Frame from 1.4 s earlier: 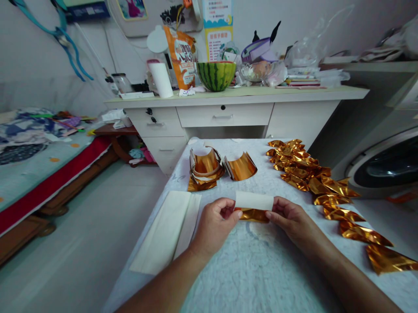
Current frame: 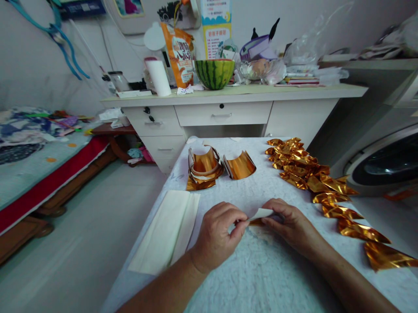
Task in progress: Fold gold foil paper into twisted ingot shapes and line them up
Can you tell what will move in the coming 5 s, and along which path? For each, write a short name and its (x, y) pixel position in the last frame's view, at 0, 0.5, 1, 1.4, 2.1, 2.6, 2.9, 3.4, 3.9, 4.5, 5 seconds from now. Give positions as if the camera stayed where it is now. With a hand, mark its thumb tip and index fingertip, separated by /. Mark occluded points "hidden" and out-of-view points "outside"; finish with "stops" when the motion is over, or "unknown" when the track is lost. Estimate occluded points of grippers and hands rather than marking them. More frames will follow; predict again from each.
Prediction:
gold foil sheet with white backing: (258, 217) (258, 218) (257, 211) (257, 213) (252, 207) (249, 210) (249, 210) (250, 210) (251, 211) (247, 211) (247, 217)
left hand: (245, 220)/(247, 224) (244, 222)/(249, 229) (239, 216)/(239, 216) (241, 214)/(242, 218) (234, 206)/(233, 211) (230, 212)/(229, 217) (230, 211)/(230, 217) (231, 212)/(230, 217) (231, 214)/(232, 219) (230, 213)/(233, 199) (240, 216)/(241, 218)
right hand: (262, 219)/(261, 219) (263, 217)/(261, 218) (264, 216)/(265, 218) (264, 216)/(263, 215) (265, 210)/(264, 211) (262, 212)/(270, 200) (262, 214)/(269, 202) (262, 212)/(269, 201) (264, 212)/(267, 201) (263, 213)/(262, 202) (255, 213)/(254, 218)

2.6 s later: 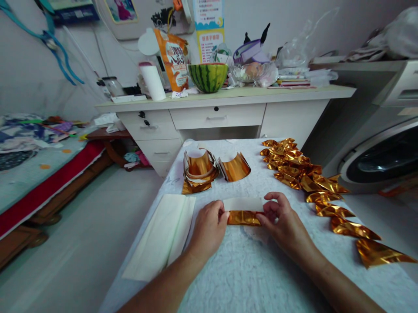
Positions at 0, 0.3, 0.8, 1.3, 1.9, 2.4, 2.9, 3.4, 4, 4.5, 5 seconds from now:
left hand: (226, 214)/(225, 219) (225, 213)/(225, 219) (226, 214)/(225, 219) (226, 216)/(227, 221) (226, 216)/(228, 201) (235, 218)/(237, 220) (226, 223)/(234, 219) (226, 224)/(233, 220) (226, 223)/(233, 220) (229, 223)/(235, 220) (234, 220)/(234, 226)
right hand: (257, 214)/(264, 201) (256, 215)/(263, 203) (257, 214)/(263, 202) (259, 214)/(261, 203) (259, 214)/(257, 203) (250, 214)/(249, 219) (238, 220)/(249, 217) (246, 220)/(252, 213) (270, 220)/(266, 205) (266, 226)/(253, 221) (261, 220)/(252, 221)

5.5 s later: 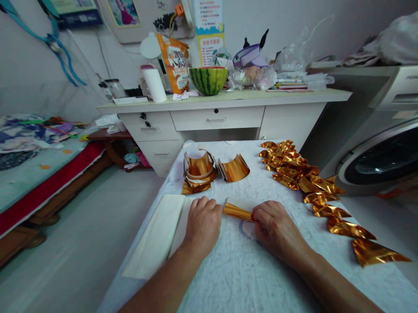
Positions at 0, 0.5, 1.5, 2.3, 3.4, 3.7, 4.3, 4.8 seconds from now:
gold foil sheet with white backing: (241, 212) (243, 223) (243, 224) (244, 224) (243, 225) stops
left hand: (218, 212)/(218, 218) (238, 231)/(242, 229) (237, 232)/(240, 235) (239, 227)/(240, 235) (237, 228)/(237, 235) (235, 229)/(236, 234) (236, 229)/(244, 225) (237, 227)/(245, 228)
right hand: (260, 222)/(255, 225) (251, 228)/(249, 234) (251, 228)/(250, 233) (251, 224)/(252, 230) (250, 224)/(251, 228) stops

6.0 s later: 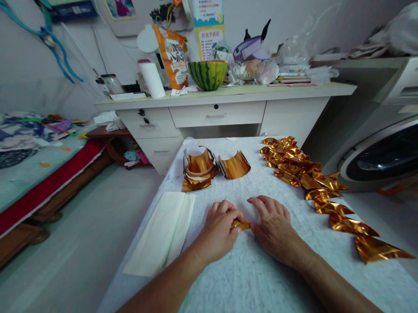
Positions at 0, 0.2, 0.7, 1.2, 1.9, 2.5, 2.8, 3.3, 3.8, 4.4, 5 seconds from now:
gold foil sheet with white backing: (242, 224) (241, 224) (240, 223) (236, 215) (243, 213) (245, 213) (247, 215) (246, 220) (245, 222) (245, 223) (244, 218)
left hand: (236, 229)/(245, 224) (235, 229)/(245, 224) (235, 229)/(243, 226) (225, 212)/(226, 199) (228, 212)/(231, 197) (231, 213)/(230, 196) (235, 224)/(237, 211) (233, 228)/(242, 226) (233, 229)/(243, 227) (234, 230)/(240, 233) (235, 230)/(238, 233)
right hand: (256, 222)/(248, 202) (259, 222)/(248, 201) (256, 218)/(254, 210) (250, 222)/(250, 208) (256, 220)/(256, 210) (257, 212)/(260, 193) (262, 209)/(262, 204) (260, 212)/(257, 216) (259, 220)/(252, 225) (243, 242)/(246, 231) (248, 230)/(245, 236)

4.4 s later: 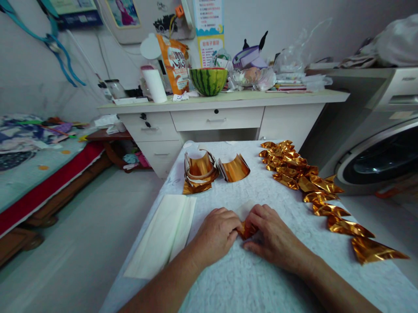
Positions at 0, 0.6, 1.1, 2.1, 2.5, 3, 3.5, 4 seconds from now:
left hand: (235, 232)/(241, 235) (236, 232)/(238, 235) (238, 229)/(237, 233) (235, 227)/(236, 232) (235, 228)/(235, 231) (235, 227)/(236, 232) (234, 228)/(236, 229) (235, 228)/(243, 225)
right hand: (244, 244)/(246, 233) (248, 233)/(245, 238) (249, 228)/(248, 233) stops

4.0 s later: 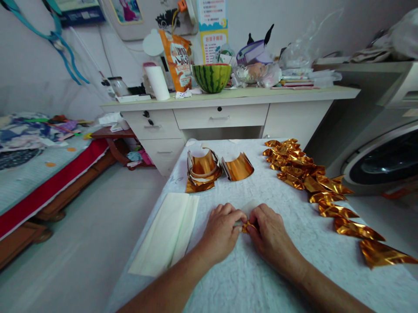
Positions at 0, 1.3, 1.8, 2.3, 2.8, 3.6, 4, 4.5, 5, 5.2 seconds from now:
gold foil sheet with white backing: (246, 223) (248, 224) (249, 225) (250, 226) (253, 219) (250, 219) (251, 218) (251, 215) (248, 212) (247, 213)
left hand: (238, 227)/(247, 224) (239, 227)/(249, 225) (238, 228)/(250, 225) (238, 228)/(249, 225) (245, 230)/(248, 227) (243, 231)/(239, 213) (243, 232)/(240, 214) (242, 229)/(240, 209) (237, 210)/(227, 197) (236, 207)/(227, 202)
right hand: (252, 225)/(251, 227) (248, 226)/(249, 221) (257, 228)/(241, 203) (263, 232)/(244, 200) (267, 211)/(262, 204) (262, 216)/(260, 202) (262, 216)/(258, 201) (260, 214)/(260, 203) (259, 221)/(256, 206) (253, 223)/(255, 212)

